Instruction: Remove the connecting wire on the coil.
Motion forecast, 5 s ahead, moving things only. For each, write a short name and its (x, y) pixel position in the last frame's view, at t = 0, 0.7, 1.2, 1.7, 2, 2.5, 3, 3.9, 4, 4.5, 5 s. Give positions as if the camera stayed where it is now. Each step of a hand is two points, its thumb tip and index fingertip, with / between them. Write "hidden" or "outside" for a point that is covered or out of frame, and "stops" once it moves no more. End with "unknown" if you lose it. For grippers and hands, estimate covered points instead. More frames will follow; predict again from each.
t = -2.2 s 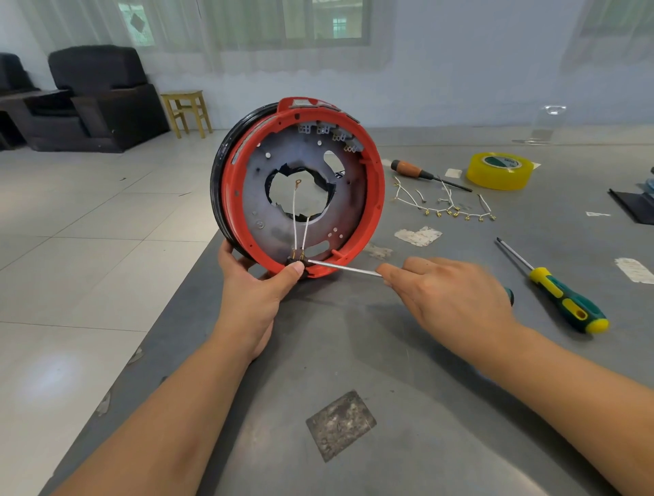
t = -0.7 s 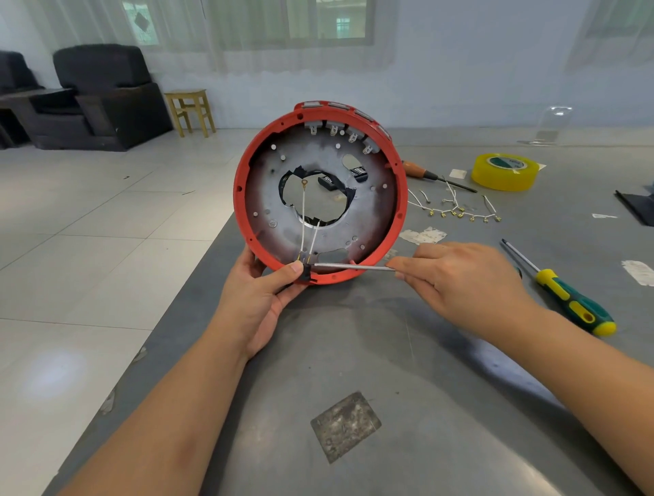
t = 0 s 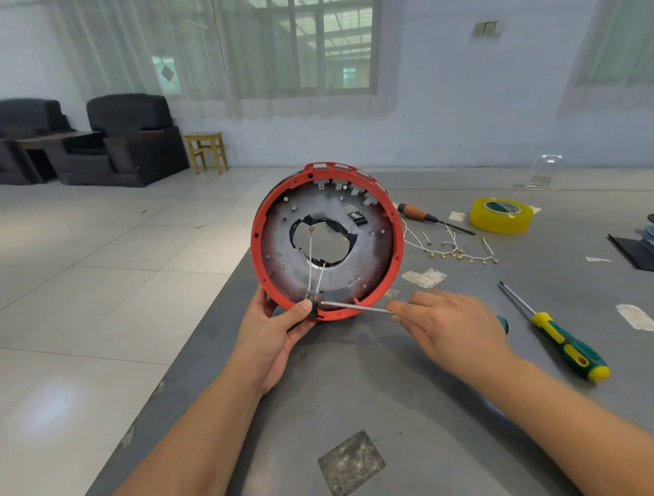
round red and black coil housing: (327, 241) (310, 238) (321, 240) (326, 242) (328, 243) (324, 241) (311, 238) (309, 235) (312, 236) (307, 235) (303, 235)
teal-handled flat screwdriver: (393, 312) (378, 313) (392, 311) (395, 306) (395, 305) (391, 311) (377, 312) (385, 324) (386, 325) (382, 323) (379, 320)
left hand: (310, 306)/(298, 281) (304, 301)/(290, 282) (307, 304)/(294, 282) (307, 306)/(298, 284) (308, 306)/(299, 285) (308, 305)/(296, 284) (304, 302)/(288, 284) (312, 307)/(261, 278) stops
right hand: (401, 316)/(396, 315) (380, 317)/(369, 310) (394, 312)/(386, 306) (402, 308)/(400, 306) (405, 301)/(393, 304) (398, 314)/(397, 313) (382, 317)/(379, 316) (387, 323)/(375, 315) (388, 324)/(378, 316) (404, 336)/(380, 312) (430, 350)/(396, 313)

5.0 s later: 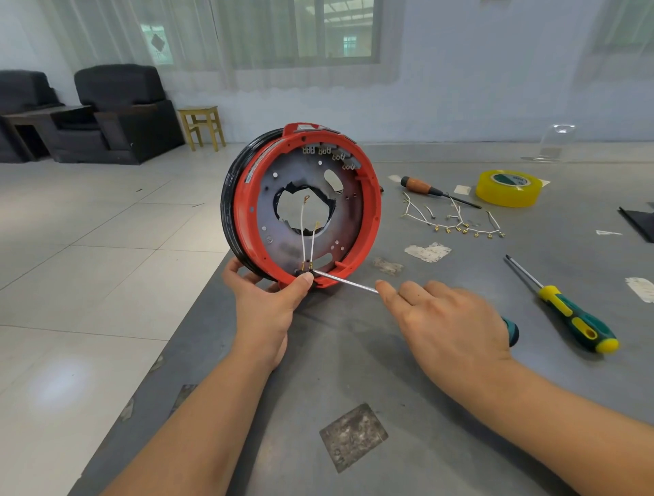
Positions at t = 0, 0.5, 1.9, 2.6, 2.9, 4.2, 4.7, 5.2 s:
round red and black coil housing: (302, 206) (304, 206) (301, 206) (300, 206) (301, 207) (285, 207) (281, 207) (291, 207)
teal-handled flat screwdriver: (382, 294) (387, 300) (384, 302) (387, 301) (387, 303) (361, 317) (388, 316) (391, 327)
left hand: (309, 276)/(256, 254) (309, 276)/(256, 252) (306, 276)/(256, 253) (305, 278)/(255, 253) (305, 277)/(255, 253) (299, 272)/(252, 262) stops
right hand: (435, 323)/(400, 286) (390, 300)/(382, 291) (396, 312)/(371, 283) (398, 301)/(372, 276) (396, 305)/(369, 277) (371, 322)/(347, 294) (392, 315)/(368, 308) (394, 330)/(372, 321)

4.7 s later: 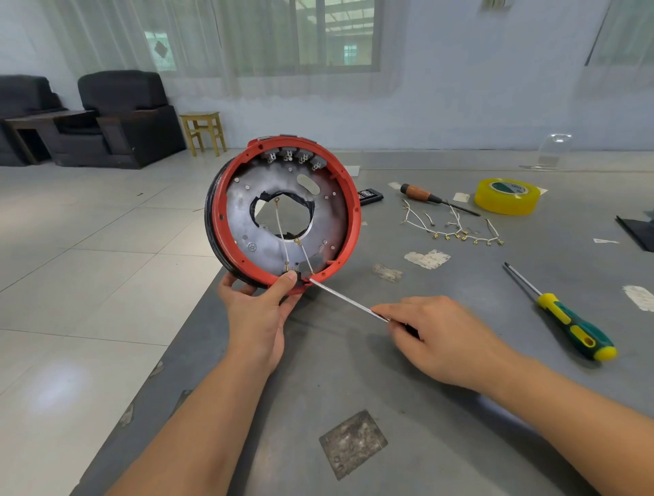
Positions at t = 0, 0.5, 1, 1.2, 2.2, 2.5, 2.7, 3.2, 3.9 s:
round red and black coil housing: (283, 213) (293, 214) (316, 216) (323, 217) (319, 223) (320, 227) (317, 247) (315, 268) (317, 267)
short white connecting wire: (306, 258) (306, 258) (306, 258) (306, 258) (327, 253) (321, 259) (318, 252) (322, 263) (305, 240)
left hand: (294, 277)/(251, 266) (296, 276)/(257, 261) (309, 281)/(271, 260) (313, 283)/(274, 259) (309, 274)/(274, 265) (306, 263)/(275, 269) (300, 259)/(265, 262) (301, 273)/(248, 256) (319, 255)/(323, 257)
right hand: (393, 321)/(368, 314) (395, 336)/(372, 326) (374, 291)/(373, 290) (349, 255)/(345, 251) (346, 234)/(346, 235) (339, 239)/(338, 241) (337, 240)/(337, 241) (338, 250)/(337, 253) (333, 237)/(327, 234)

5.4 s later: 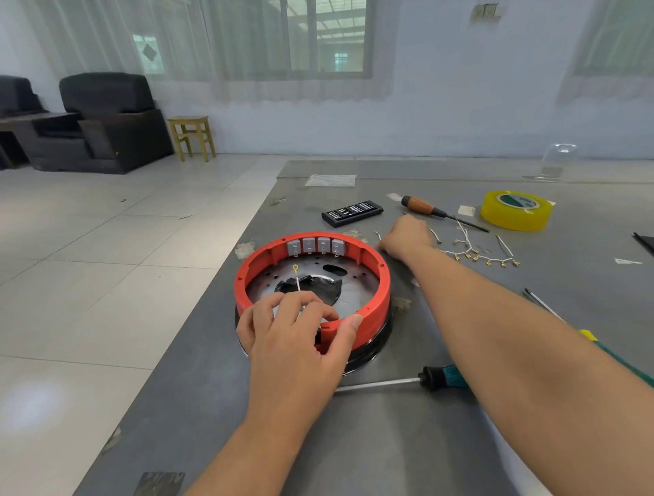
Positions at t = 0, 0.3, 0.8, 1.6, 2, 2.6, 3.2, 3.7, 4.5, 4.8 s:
round red and black coil housing: (314, 294) (314, 294) (314, 294) (306, 269) (301, 245) (304, 239) (299, 237) (295, 235) (317, 240) (317, 239)
teal-handled flat screwdriver: (417, 380) (417, 380) (417, 380) (417, 380) (417, 380) (417, 380) (421, 389) (422, 366) (423, 352) (419, 344)
left hand: (350, 318)/(337, 327) (350, 317)/(337, 322) (289, 299)/(280, 278) (262, 294)/(231, 260) (274, 308)/(243, 280) (291, 316)/(267, 293) (283, 315)/(256, 291) (282, 313)/(248, 286) (265, 306)/(255, 293) (261, 302)/(262, 294)
right hand: (383, 245)/(393, 240) (381, 250)/(385, 247) (379, 244)/(382, 265) (366, 283)/(371, 299) (366, 277)/(362, 262) (368, 274)/(367, 256) (420, 375)/(412, 345) (440, 373)/(435, 360) (447, 362)/(429, 330) (443, 354)/(427, 324)

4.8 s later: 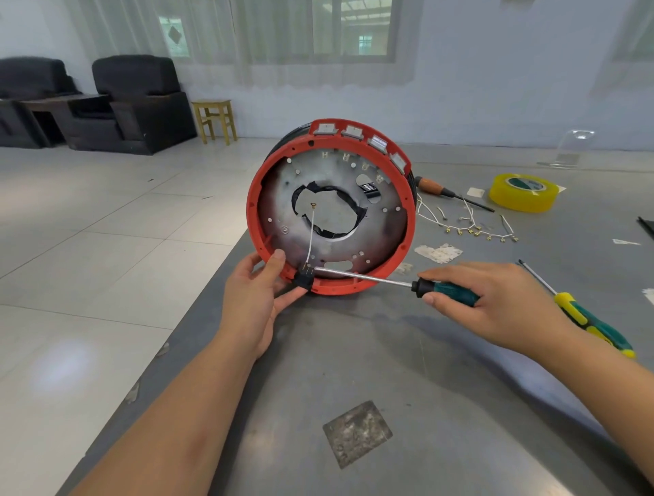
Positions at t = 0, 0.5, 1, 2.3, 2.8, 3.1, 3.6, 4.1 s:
teal-handled flat screwdriver: (410, 285) (409, 273) (408, 274) (410, 288) (388, 328) (384, 330) stops
long white connecting wire: (312, 235) (312, 235) (312, 235) (312, 235) (312, 235) (312, 235) (343, 267) (343, 268)
left hand: (281, 253)/(282, 250) (283, 254)/(292, 249) (285, 254)/(295, 250) (278, 252)/(267, 248) (286, 260)/(268, 247) (294, 259)/(267, 244) (301, 261)/(272, 245) (310, 263)/(273, 243)
right hand: (431, 298)/(421, 275) (432, 279)/(418, 264) (429, 284)/(435, 270) (433, 301)/(427, 286) (408, 332)/(403, 317) (402, 336)/(397, 319) (369, 248)/(367, 250) (371, 252)/(365, 240)

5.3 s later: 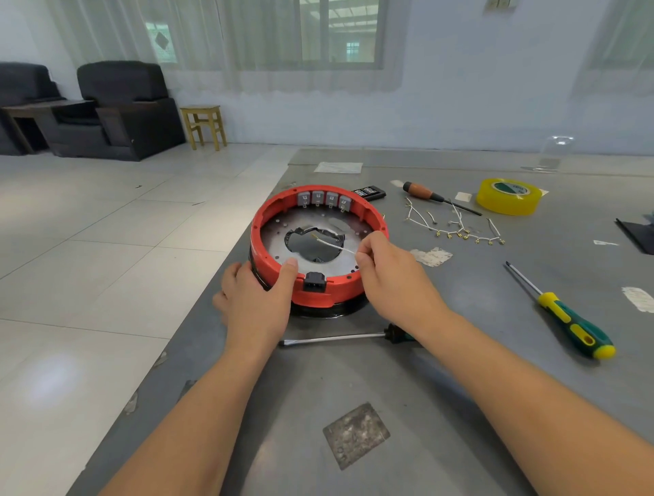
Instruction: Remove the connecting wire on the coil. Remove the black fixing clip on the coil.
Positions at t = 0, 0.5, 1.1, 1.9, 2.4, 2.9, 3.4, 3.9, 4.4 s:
round red and black coil housing: (318, 248) (318, 267) stops
long white connecting wire: (340, 248) (336, 254) (335, 249) (303, 255) (327, 234) (388, 216) (384, 220) stops
left hand: (293, 256)/(272, 266) (289, 268)/(246, 256) (317, 263)/(323, 260) (309, 258)/(310, 268) (323, 264)/(327, 267) (339, 274)/(337, 281) (341, 275)/(338, 279) (344, 287)/(334, 274) (324, 290)/(324, 272)
right hand: (360, 253)/(363, 260) (361, 253)/(361, 260) (367, 245)/(362, 240) (322, 273)/(322, 272) (346, 256)/(346, 262) (396, 232)/(395, 234) (386, 231)/(386, 234) (383, 235)/(384, 238) (389, 345)/(386, 327)

